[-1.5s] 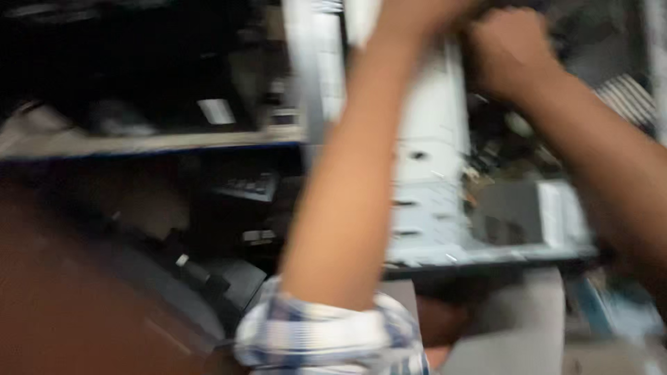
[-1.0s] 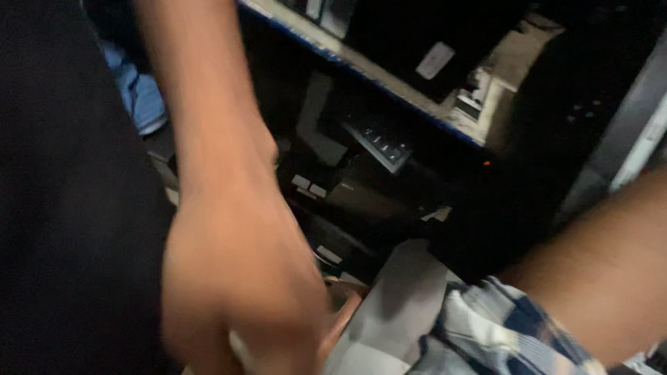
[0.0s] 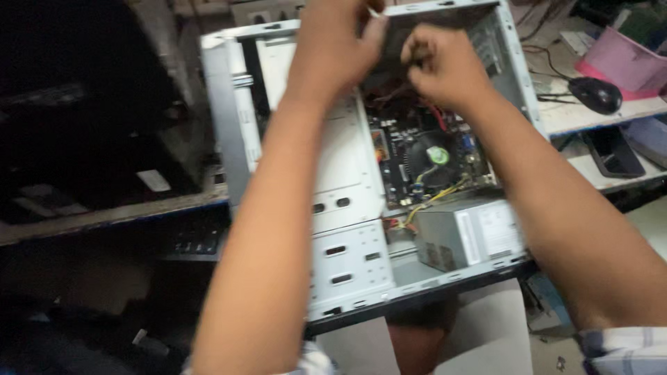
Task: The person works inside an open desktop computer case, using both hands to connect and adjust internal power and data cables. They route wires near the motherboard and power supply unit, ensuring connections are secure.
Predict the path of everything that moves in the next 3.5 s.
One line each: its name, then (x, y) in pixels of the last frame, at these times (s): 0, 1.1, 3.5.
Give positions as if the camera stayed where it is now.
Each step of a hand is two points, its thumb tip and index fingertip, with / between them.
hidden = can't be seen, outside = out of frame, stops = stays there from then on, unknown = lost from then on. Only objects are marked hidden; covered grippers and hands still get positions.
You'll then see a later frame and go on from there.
bundle of red and grey cables: (394, 97) (350, 98) (355, 100)
left hand: (383, 25)/(374, 15) (344, 39)/(338, 27) (341, 45)/(326, 46)
right hand: (413, 76)/(408, 66) (360, 108)/(364, 93) (371, 108)/(373, 95)

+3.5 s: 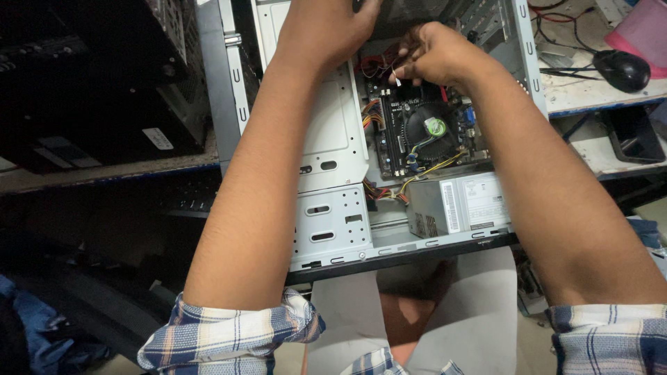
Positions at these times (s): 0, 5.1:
right hand: (397, 73)/(402, 59) (395, 78)/(373, 34)

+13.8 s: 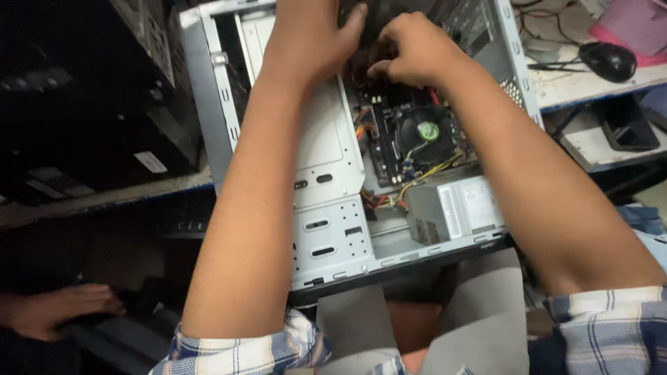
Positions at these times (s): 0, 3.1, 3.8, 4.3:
right hand: (376, 73)/(380, 53) (383, 91)/(377, 87) (378, 88)/(377, 79) (379, 78)/(368, 70)

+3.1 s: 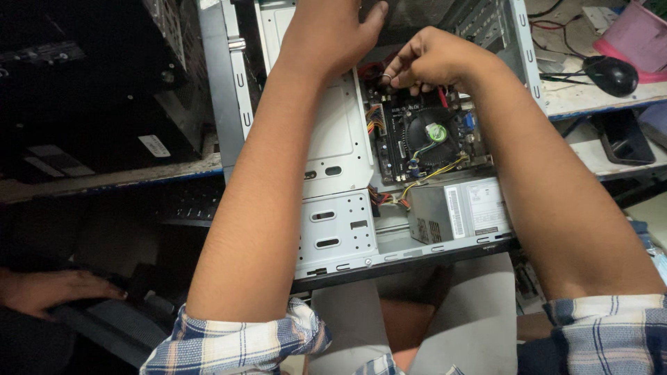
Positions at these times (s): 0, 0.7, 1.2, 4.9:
right hand: (395, 87)/(388, 83) (390, 84)/(389, 75) (392, 73)/(382, 65) (398, 76)/(406, 61)

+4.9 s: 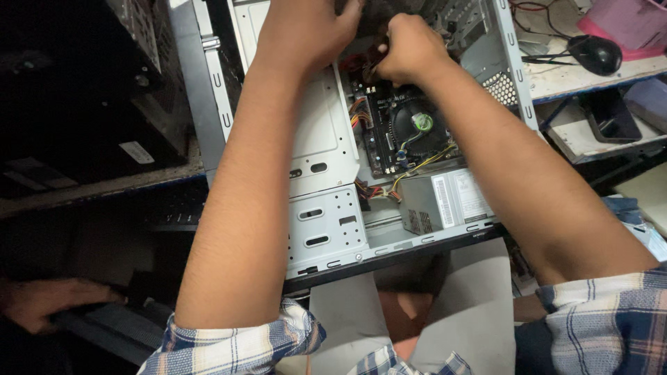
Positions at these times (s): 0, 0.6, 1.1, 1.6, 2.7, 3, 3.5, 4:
bundle of red and grey cables: (365, 65) (367, 64) (364, 64) (379, 55) (385, 57) (385, 53) (389, 23) (390, 24)
right hand: (379, 70)/(387, 55) (387, 61)/(384, 49) (374, 72)/(374, 56) (401, 32)/(395, 25) (427, 53)/(430, 44) (425, 49)/(422, 39) (411, 27)/(410, 9) (404, 13)/(417, 4)

